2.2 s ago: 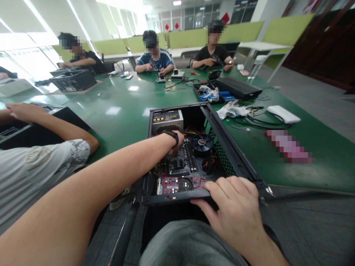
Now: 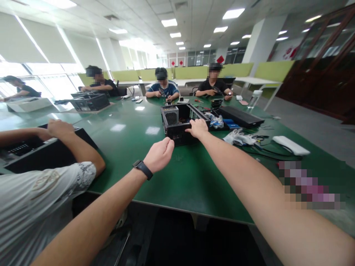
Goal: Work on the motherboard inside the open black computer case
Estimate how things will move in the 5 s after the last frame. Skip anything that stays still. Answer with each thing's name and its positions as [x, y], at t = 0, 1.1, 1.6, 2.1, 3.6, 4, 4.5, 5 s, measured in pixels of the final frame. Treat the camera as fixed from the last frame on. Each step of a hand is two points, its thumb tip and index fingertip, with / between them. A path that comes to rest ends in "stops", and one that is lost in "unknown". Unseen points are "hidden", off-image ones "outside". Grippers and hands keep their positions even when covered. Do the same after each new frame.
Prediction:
open black computer case: [183, 124] [203, 180] [206, 180] [205, 180] [204, 180] [204, 180] [197, 158] [184, 124]
left hand: [173, 141]/[170, 150] [197, 170]/[192, 160] [186, 175]/[184, 168] [182, 180]/[184, 167] [181, 179]/[184, 170] [193, 175]/[188, 164] [192, 137]/[189, 144] [178, 138]/[176, 148]
right hand: [188, 128]/[191, 122] [213, 221]/[218, 214] [213, 222]/[218, 216] [213, 222]/[218, 216] [212, 222]/[218, 214] [209, 226]/[218, 213] [201, 177]/[212, 170] [188, 131]/[193, 126]

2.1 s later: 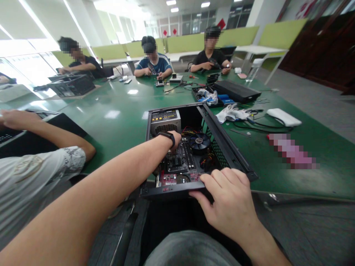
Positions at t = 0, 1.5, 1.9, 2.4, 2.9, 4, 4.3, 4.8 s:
open black computer case: [190, 154] [189, 153] [189, 153] [184, 133] [174, 101] [185, 142] [191, 159] [192, 165]
left hand: [172, 157]/[175, 145] [171, 156]/[174, 148] [183, 151]/[179, 142] [176, 110]/[175, 120] [162, 113]/[160, 124] [180, 127]/[176, 125] [180, 152]/[178, 143] [174, 161]/[176, 150]
right hand: [195, 189]/[201, 184] [195, 189]/[201, 183] [191, 192]/[201, 181] [188, 151]/[200, 145] [179, 109]/[184, 103] [189, 168]/[198, 164] [198, 202]/[205, 196] [200, 206]/[206, 202]

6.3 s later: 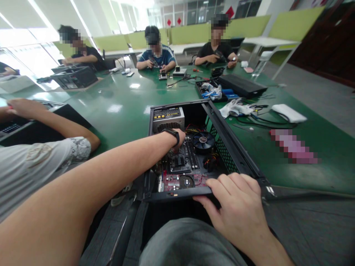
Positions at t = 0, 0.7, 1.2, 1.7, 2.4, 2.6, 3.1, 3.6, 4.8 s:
open black computer case: [194, 155] [194, 155] [193, 154] [183, 115] [175, 93] [176, 95] [185, 129] [192, 149] [193, 150]
left hand: [174, 155]/[178, 143] [175, 154]/[177, 145] [189, 143]/[185, 139] [171, 100]/[170, 110] [158, 126]/[159, 137] [153, 124]/[155, 134] [175, 110]/[176, 115] [181, 146]/[182, 141] [174, 151]/[176, 141]
right hand: [201, 194]/[208, 190] [200, 193]/[208, 189] [196, 190]/[207, 188] [184, 127]/[195, 122] [181, 98]/[184, 92] [180, 102]/[184, 96] [185, 149]/[195, 145] [194, 187]/[202, 181] [193, 187]/[203, 181]

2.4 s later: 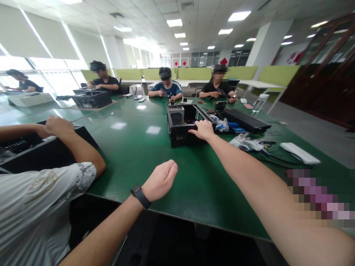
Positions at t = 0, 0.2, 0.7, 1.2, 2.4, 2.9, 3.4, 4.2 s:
open black computer case: [187, 125] [189, 127] [205, 169] [217, 197] [217, 198] [217, 198] [217, 196] [215, 193]
left hand: [178, 164]/[176, 175] [173, 162]/[174, 173] [198, 150]/[196, 153] [196, 184]/[197, 177] [186, 189]/[188, 175] stops
right hand: [193, 130]/[196, 124] [193, 134]/[197, 129] [207, 194]/[216, 188] [226, 256]/[235, 246] [225, 256]/[236, 247] [224, 254]/[235, 244] [226, 255]/[236, 247] [227, 255]/[237, 248]

